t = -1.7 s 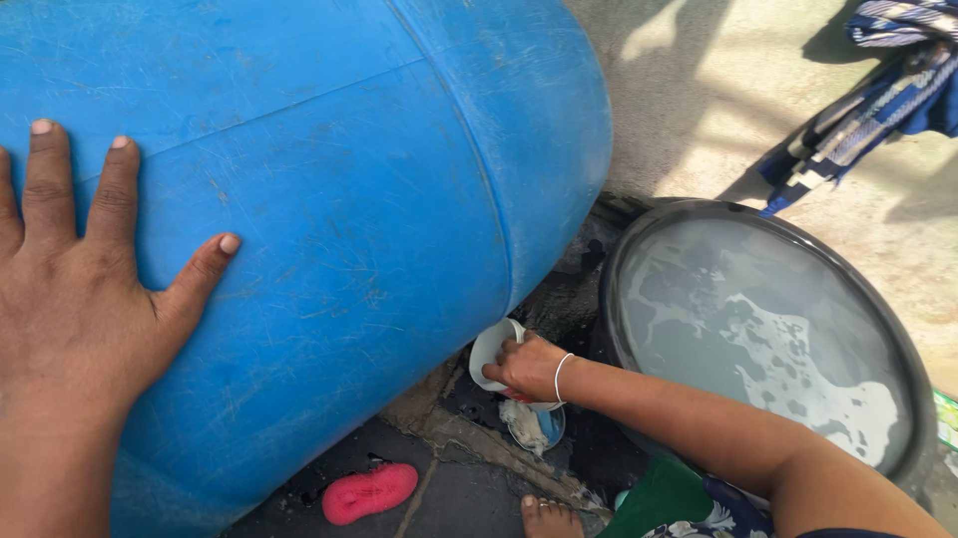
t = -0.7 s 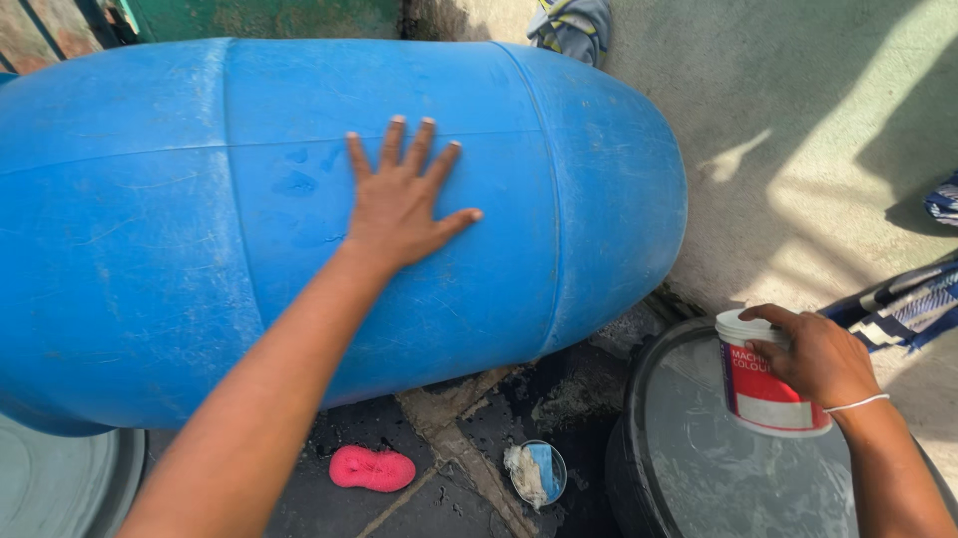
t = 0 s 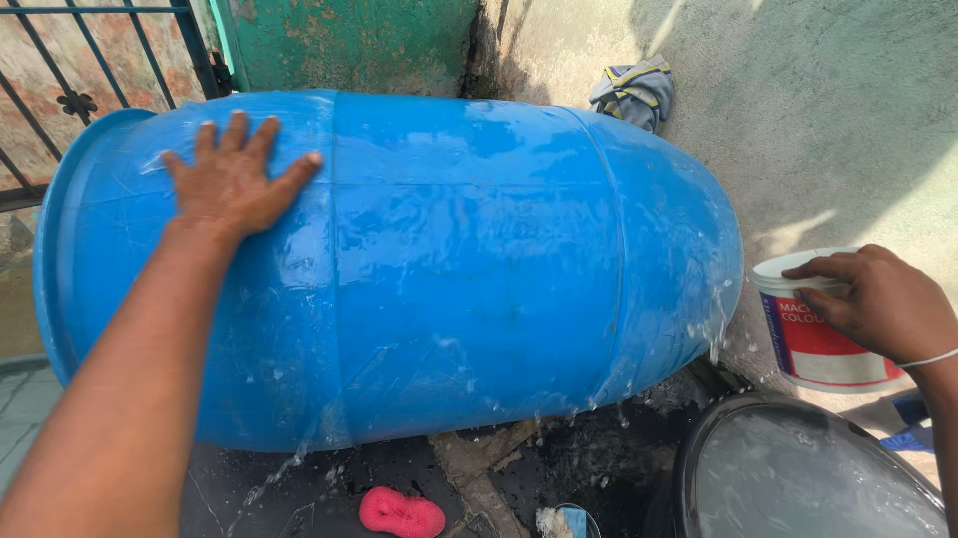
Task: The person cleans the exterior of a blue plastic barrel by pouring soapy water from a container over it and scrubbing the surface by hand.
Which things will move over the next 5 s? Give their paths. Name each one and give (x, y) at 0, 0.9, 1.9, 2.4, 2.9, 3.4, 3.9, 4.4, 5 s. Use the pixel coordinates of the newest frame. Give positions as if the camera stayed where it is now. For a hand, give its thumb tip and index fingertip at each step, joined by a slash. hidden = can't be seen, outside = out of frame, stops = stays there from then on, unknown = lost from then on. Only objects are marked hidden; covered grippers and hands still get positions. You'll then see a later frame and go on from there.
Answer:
small white, red and purple paint bucket: (826, 323) (866, 298) (656, 281) (670, 176) (841, 441) (809, 491) (832, 444) (845, 255) (658, 346)
left hand: (318, 161)/(272, 120) (560, 217)/(532, 158) (189, 304)/(133, 274) (471, 231)/(445, 176) (452, 219)/(423, 168) (461, 233)/(435, 187) (570, 236)/(543, 185) (625, 261)/(628, 201) (505, 239)/(477, 181)
right hand: (805, 296)/(803, 271) (827, 281)/(808, 263) (631, 250)/(618, 235) (585, 203)/(580, 206) (787, 428)/(783, 424) (756, 488)/(752, 483) (841, 440)/(833, 418) (829, 265)/(848, 242) (650, 317)/(650, 288)

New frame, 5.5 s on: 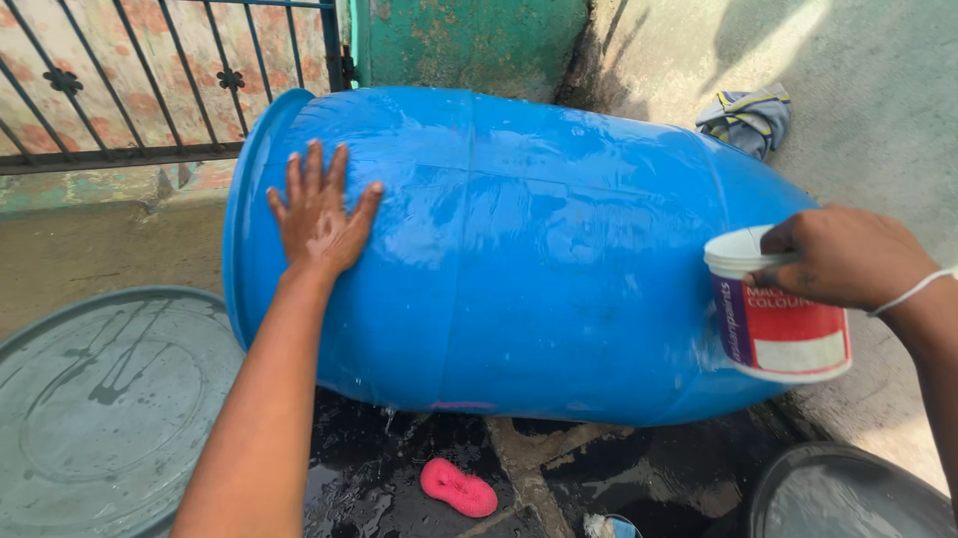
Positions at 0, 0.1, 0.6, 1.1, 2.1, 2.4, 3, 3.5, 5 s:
small white, red and purple paint bucket: (778, 306) (776, 333) (694, 186) (882, 321) outside stops
blue soap bar: (623, 529) (623, 529) (623, 529) (623, 529) (623, 529) (623, 529) (672, 503) (634, 473) outside
small steel bowl: (617, 529) (617, 529) (617, 529) (617, 529) (617, 529) (617, 529) (617, 529) (617, 529) (659, 500)
crumpled white scrubbing rag: (597, 528) (597, 528) (597, 528) (597, 528) (597, 528) (597, 528) (597, 528) (597, 528) (667, 523)
left hand: (379, 190)/(343, 150) (341, 204)/(301, 165) (534, 165)/(515, 129) (431, 160)/(391, 123) (500, 253)/(471, 195) (509, 258)/(480, 202) (495, 270)/(476, 211) (510, 256)/(472, 200) (481, 272)/(469, 221)
right hand: (764, 273)/(774, 246) (765, 288)/(764, 260) (646, 161)/(651, 139) (828, 293)/(820, 277) (853, 464)/(861, 439) (675, 483)/(674, 477) (676, 489)/(675, 493) (652, 447)/(626, 445) (678, 482)/(671, 489)

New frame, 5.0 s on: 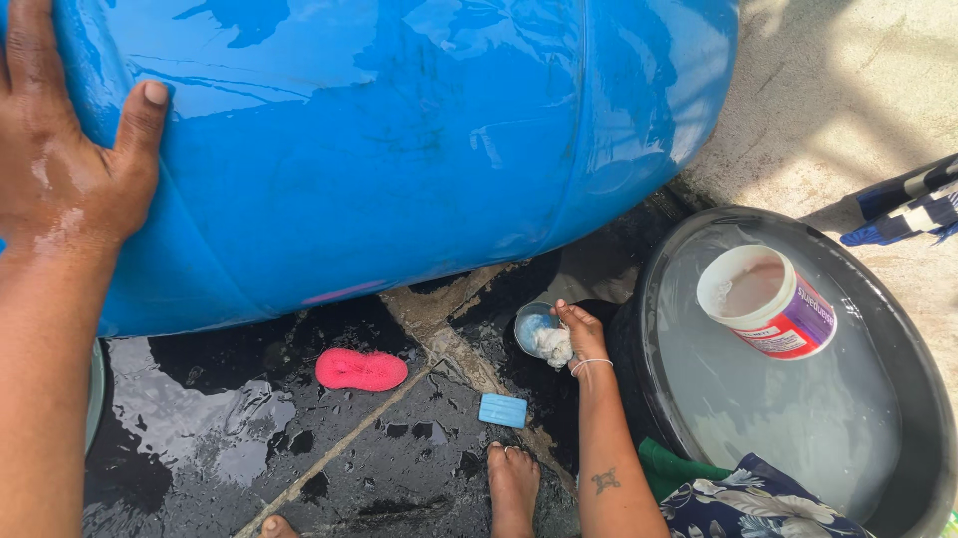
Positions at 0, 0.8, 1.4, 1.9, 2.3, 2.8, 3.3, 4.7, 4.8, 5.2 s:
blue plastic barrel: (337, 142) (337, 142) (337, 142) (337, 142) (337, 142) (337, 142) (328, 108) stops
small steel bowl: (540, 329) (547, 337) (298, 192) outside (410, 299) hidden hidden hidden hidden hidden
crumpled white scrubbing rag: (554, 345) (482, 385) stops
left hand: (148, 125)/(46, 28) (152, 142)/(41, 40) (181, 96)/outside (177, 115)/(53, 7) (184, 109)/(64, 1) (155, 114)/(41, 10) outside outside outside outside
right hand: (561, 304)/(555, 311) (520, 352)/(527, 333) (358, 256)/(339, 221) outside (459, 313)/(446, 311) (461, 367)/(466, 347) (10, 27)/outside outside outside (258, 137)/(279, 29)

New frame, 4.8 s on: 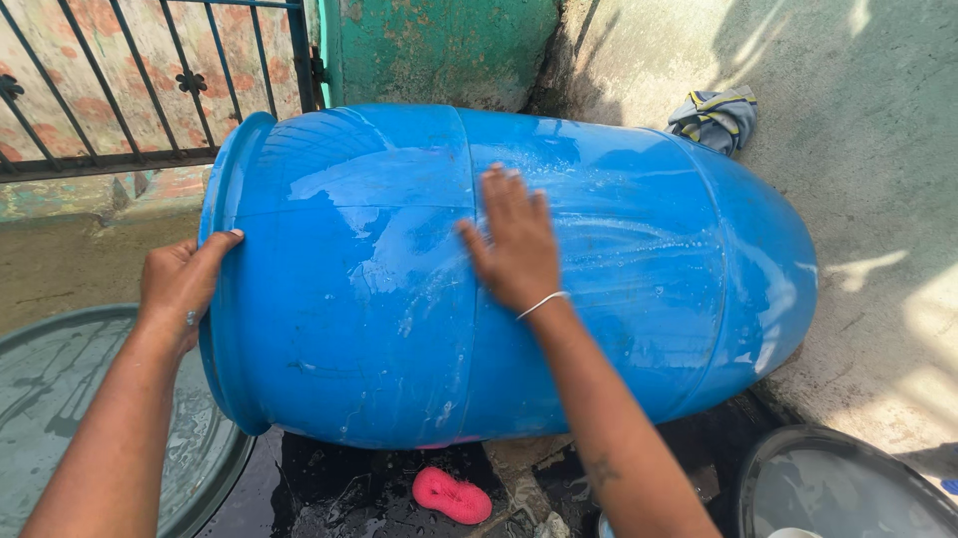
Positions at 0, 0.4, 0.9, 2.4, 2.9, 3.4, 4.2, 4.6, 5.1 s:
blue plastic barrel: (506, 273) (504, 272) (502, 295) (513, 280) (517, 286) (518, 287) (508, 284) (528, 279) (508, 285)
left hand: (233, 230)/(236, 256) (260, 205)/(233, 237) (215, 278)/(205, 321) (217, 263)/(207, 297) (218, 264)/(243, 269) (225, 263)/(256, 264) (223, 266)/(258, 262) (233, 254)/(266, 257) (238, 250)/(215, 227)
right hand: (464, 227)/(490, 176) (511, 312)/(547, 258) (699, 233)/(731, 204) (645, 177)/(675, 159) (322, 451)/(283, 400) (317, 174)/(352, 129) (273, 283)/(285, 213) (350, 373)/(350, 297) (390, 391)/(427, 327)

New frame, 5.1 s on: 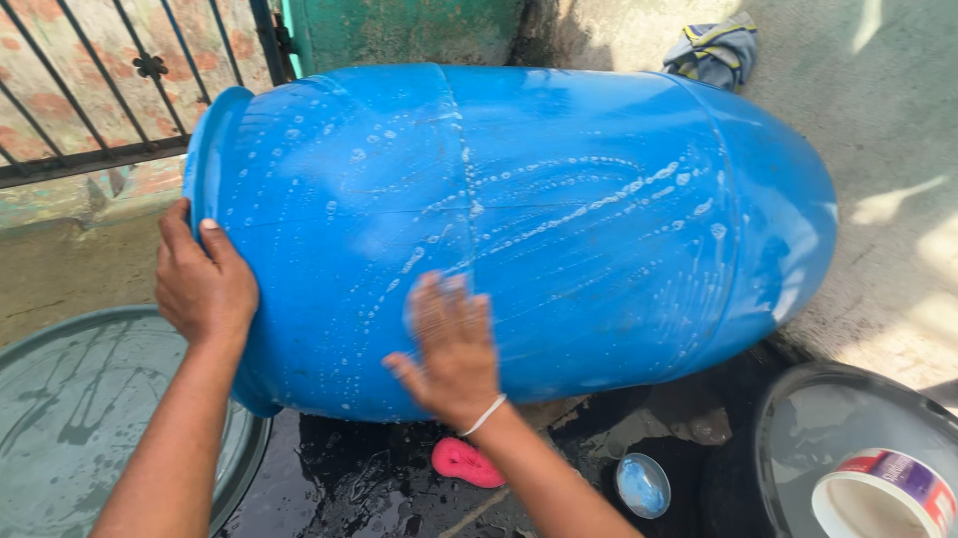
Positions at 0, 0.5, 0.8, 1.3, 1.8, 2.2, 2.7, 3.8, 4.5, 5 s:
blue plastic barrel: (501, 239) (485, 246) (483, 243) (519, 241) (499, 240) (509, 256) (516, 263) (539, 257) (528, 257) (527, 256)
left hand: (209, 223)/(180, 201) (206, 231)/(184, 208) (186, 236)/(148, 207) (477, 254)/(429, 198) (204, 197)/(152, 199) (200, 296)/(211, 341) (173, 289)/(201, 309) (190, 271)/(223, 316) (201, 293)/(243, 291) (214, 292)/(250, 284)
right hand: (388, 357)/(419, 289) (719, 278)/(769, 253) (373, 347)/(398, 267) (627, 179)/(666, 144) (728, 145)/(754, 119) (368, 246)/(397, 171) (657, 257)/(699, 217) (391, 450)/(349, 422) (326, 451)/(265, 421) (268, 392)/(256, 318)

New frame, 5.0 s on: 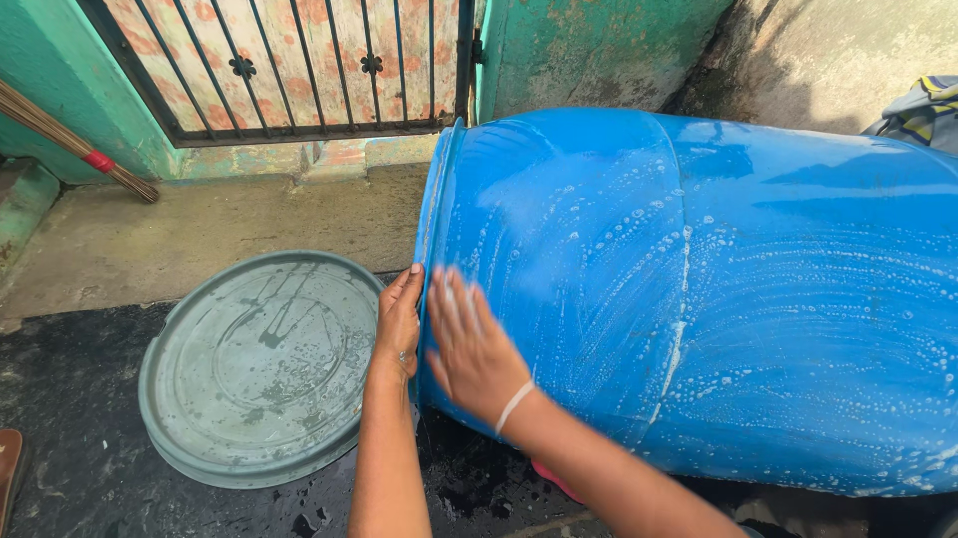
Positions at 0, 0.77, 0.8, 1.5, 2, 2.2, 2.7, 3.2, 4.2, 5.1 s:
blue plastic barrel: (704, 299) (720, 299) (715, 299) (665, 301) (647, 304) (639, 303) (641, 310) (659, 315) (698, 304) (711, 299)
left hand: (415, 266)/(439, 265) (405, 258)/(430, 266) (402, 256)/(428, 266) (439, 253)/(400, 236) (426, 269)/(398, 252) (422, 270)/(395, 253) (421, 272)/(390, 256) (438, 269)/(406, 257) (425, 247)/(403, 255) (408, 252)/(433, 254)
right hand: (436, 360)/(443, 296) (521, 369)/(530, 302) (502, 420)/(504, 352) (713, 341)/(771, 295) outside (798, 325)/(862, 286) outside (647, 257)/(678, 205) outside (825, 159)/(848, 159)

